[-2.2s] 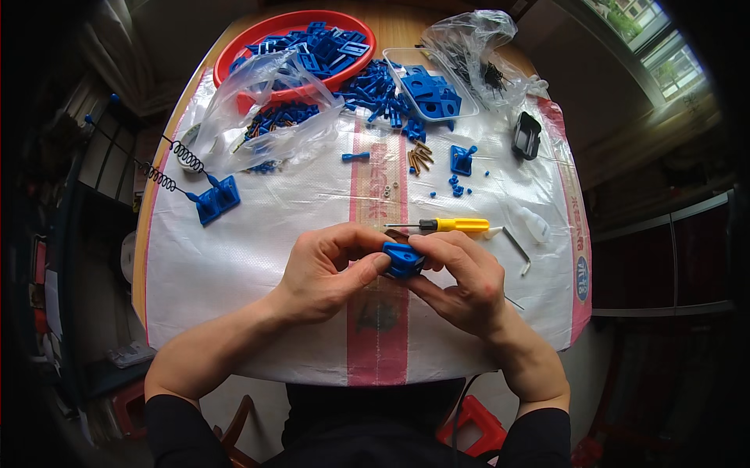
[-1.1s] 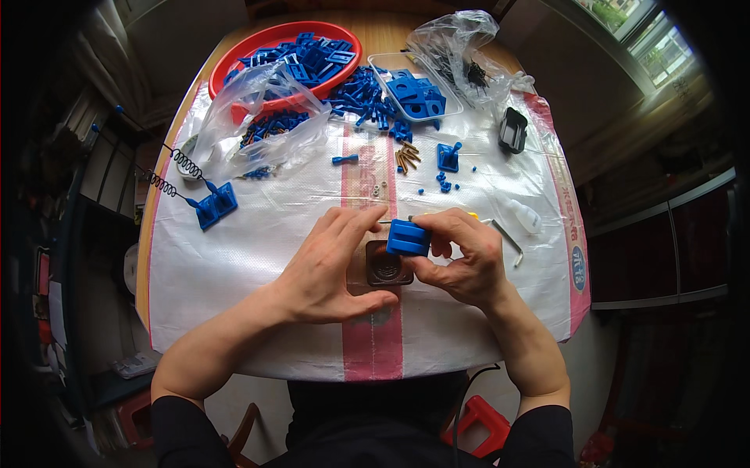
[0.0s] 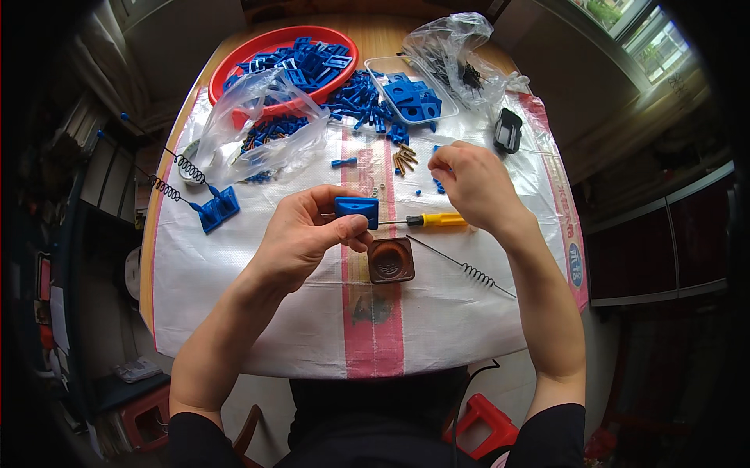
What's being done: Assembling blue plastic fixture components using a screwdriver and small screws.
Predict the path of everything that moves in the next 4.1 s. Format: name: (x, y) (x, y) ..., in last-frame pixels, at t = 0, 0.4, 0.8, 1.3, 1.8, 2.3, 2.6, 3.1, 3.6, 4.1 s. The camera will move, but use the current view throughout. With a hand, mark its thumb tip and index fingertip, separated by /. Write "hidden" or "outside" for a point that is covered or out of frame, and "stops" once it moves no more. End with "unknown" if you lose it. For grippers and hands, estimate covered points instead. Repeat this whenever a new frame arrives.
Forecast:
blue plastic slotted base: (357, 212) (361, 224) (359, 216) (364, 216) (367, 224) (374, 229) (377, 234) (374, 224) (375, 218) (370, 228)
brass screw: hidden hidden (406, 174) (404, 204) (389, 219) (387, 228) hidden hidden hidden (385, 227)
left hand: (365, 218)/(364, 204) (365, 224)/(373, 208) (361, 223)/(361, 184) (354, 223)/(355, 181) (354, 213)/(364, 206) (354, 217)/(367, 221) (359, 228)/(373, 218) (364, 229)/(365, 202) (372, 238)/(367, 201) (358, 223)/(370, 198)
right hand: (439, 170)/(440, 165) (414, 160)/(419, 160) (416, 179)/(418, 169) (414, 216)/(415, 203) (399, 236)/(400, 222) (395, 240)/(401, 226) (387, 250)/(389, 232) (385, 246)/(387, 221) (394, 235)/(394, 221) (392, 238)/(385, 223)

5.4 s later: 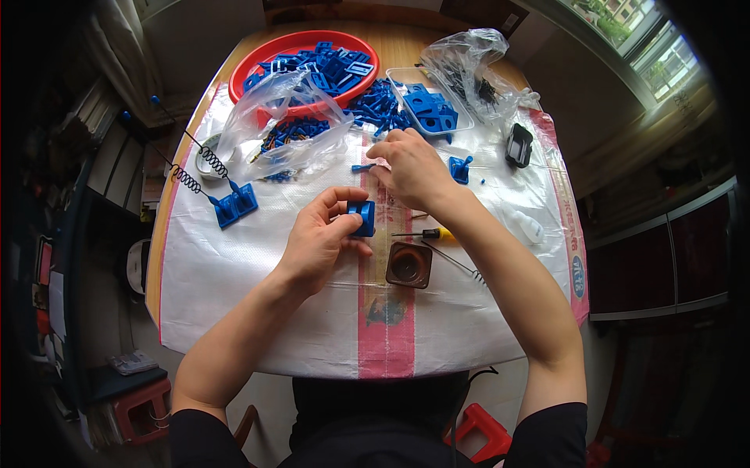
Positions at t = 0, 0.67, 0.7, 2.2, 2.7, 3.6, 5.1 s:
blue plastic slotted base: (362, 218) (373, 210) (373, 209) (381, 205) (381, 206) (389, 219) (395, 230)
blue plastic peg: (363, 168) (384, 222) (383, 221) (380, 223) (387, 229) (386, 239) (393, 249)
left hand: (362, 214)/(367, 196) (371, 222)/(372, 189) (371, 223)/(372, 189) (372, 220)/(374, 188) (369, 216)/(375, 189) (377, 226)/(384, 197) (395, 255)/(402, 220)
right hand: (377, 165)/(378, 156) (394, 239)/(402, 225) (392, 242)/(400, 229) (397, 257)/(390, 237) (397, 239)/(406, 216) (439, 212)/(435, 201) (417, 233)/(417, 226)

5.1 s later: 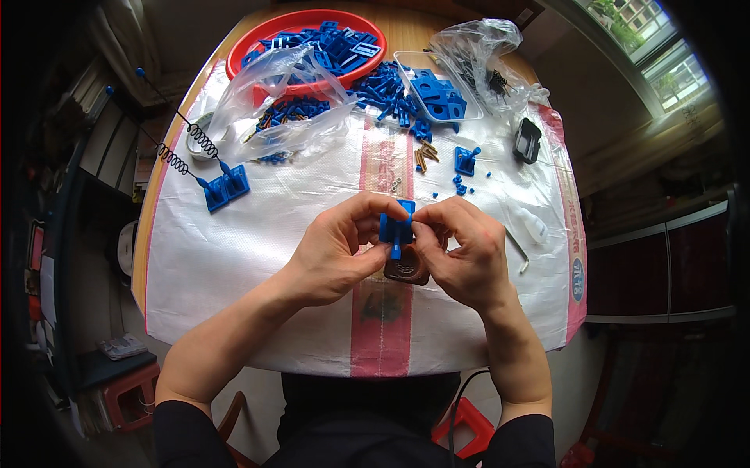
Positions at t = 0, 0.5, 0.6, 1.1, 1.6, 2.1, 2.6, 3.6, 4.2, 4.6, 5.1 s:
blue plastic peg: (396, 245) (391, 228) (387, 218) (385, 214) (388, 209) (382, 215) (379, 214) (392, 205) (379, 206) (394, 214) (394, 198)
left hand: (396, 249)/(406, 211) (389, 234)/(394, 215) (390, 228)/(395, 212) (383, 226)/(387, 213) (382, 232)/(389, 209) (384, 229)/(387, 218) (381, 222)/(384, 217) (386, 227)/(395, 203) (381, 218)/(387, 211) (380, 215)/(389, 212) (385, 220)/(382, 184)
right hand: (421, 227)/(421, 219) (415, 232)/(416, 222) (415, 233)/(416, 222) (416, 227)/(417, 217) (408, 228)/(417, 223) (408, 227)/(417, 223) (406, 229)/(415, 227) (417, 224)/(418, 213) (403, 235)/(408, 219) stops

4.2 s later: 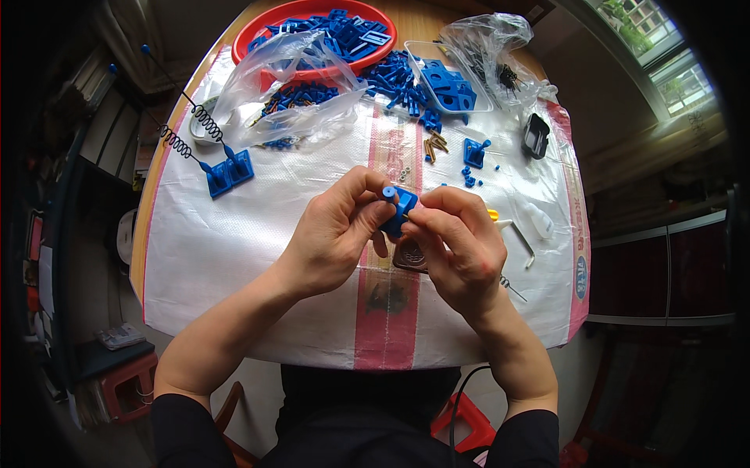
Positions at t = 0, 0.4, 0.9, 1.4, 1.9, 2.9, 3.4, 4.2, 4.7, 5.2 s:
blue plastic slotted base: (400, 211) (396, 220) (400, 207) (401, 211) (456, 175) (447, 176) (437, 178) (429, 176) stops
blue plastic peg: (390, 194) (405, 203) (404, 187) (398, 183) (459, 155) (450, 154) (438, 156) stops
left hand: (393, 206)/(398, 199) (391, 204)/(400, 201) (396, 209)/(393, 172) (397, 211)/(397, 179) (364, 210)/(373, 189) (409, 173)/(403, 172) (413, 174)/(415, 172) (414, 169)/(415, 179) (419, 180)/(420, 171) (421, 185)/(420, 177)
right hand: (414, 225)/(420, 208) (407, 230)/(417, 216) (412, 227)/(415, 211) (415, 211)/(416, 200) (477, 170)/(470, 171) (469, 169)/(461, 171) (449, 180)/(450, 177) (437, 181)/(442, 176) (445, 176)/(443, 175) (446, 181)/(442, 180)

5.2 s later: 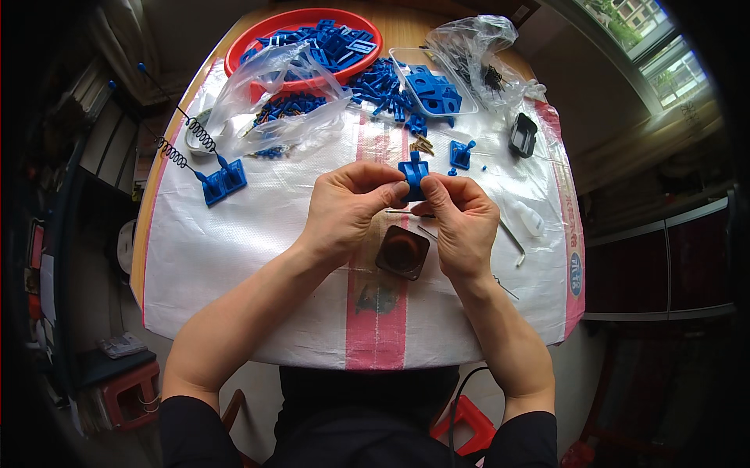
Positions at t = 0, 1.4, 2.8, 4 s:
blue plastic slotted base: (414, 180) (402, 181) (381, 160) (376, 162)
yellow-handled screwdriver: (422, 213) hidden (464, 174) (465, 183)
blue plastic peg: (415, 158) (397, 205) (374, 186) (369, 186)
left hand: (404, 186)/(404, 179) (389, 176)/(405, 180) (359, 160)/(389, 159) (354, 161)/(389, 161)
right hand: (429, 181)/(426, 181) (420, 190)/(416, 180) (472, 187)/(472, 166) (488, 192)/(498, 175)

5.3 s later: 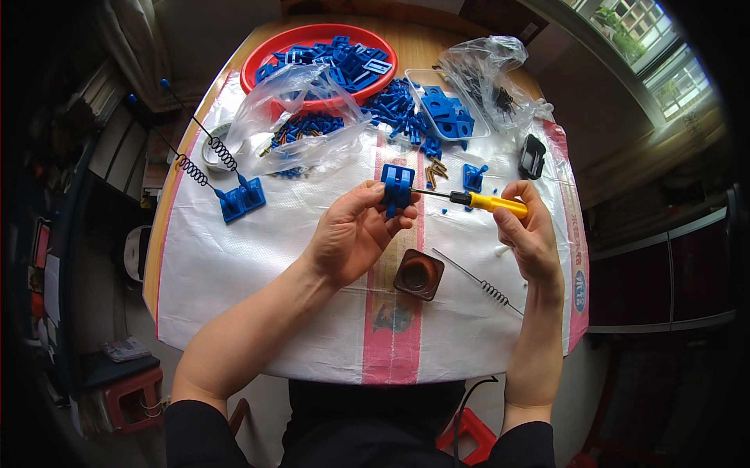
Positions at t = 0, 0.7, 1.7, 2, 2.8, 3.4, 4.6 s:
right hand: (508, 195)/(494, 210) (499, 200)/(492, 212) (502, 207)/(492, 211) (490, 212)/(489, 203) stops

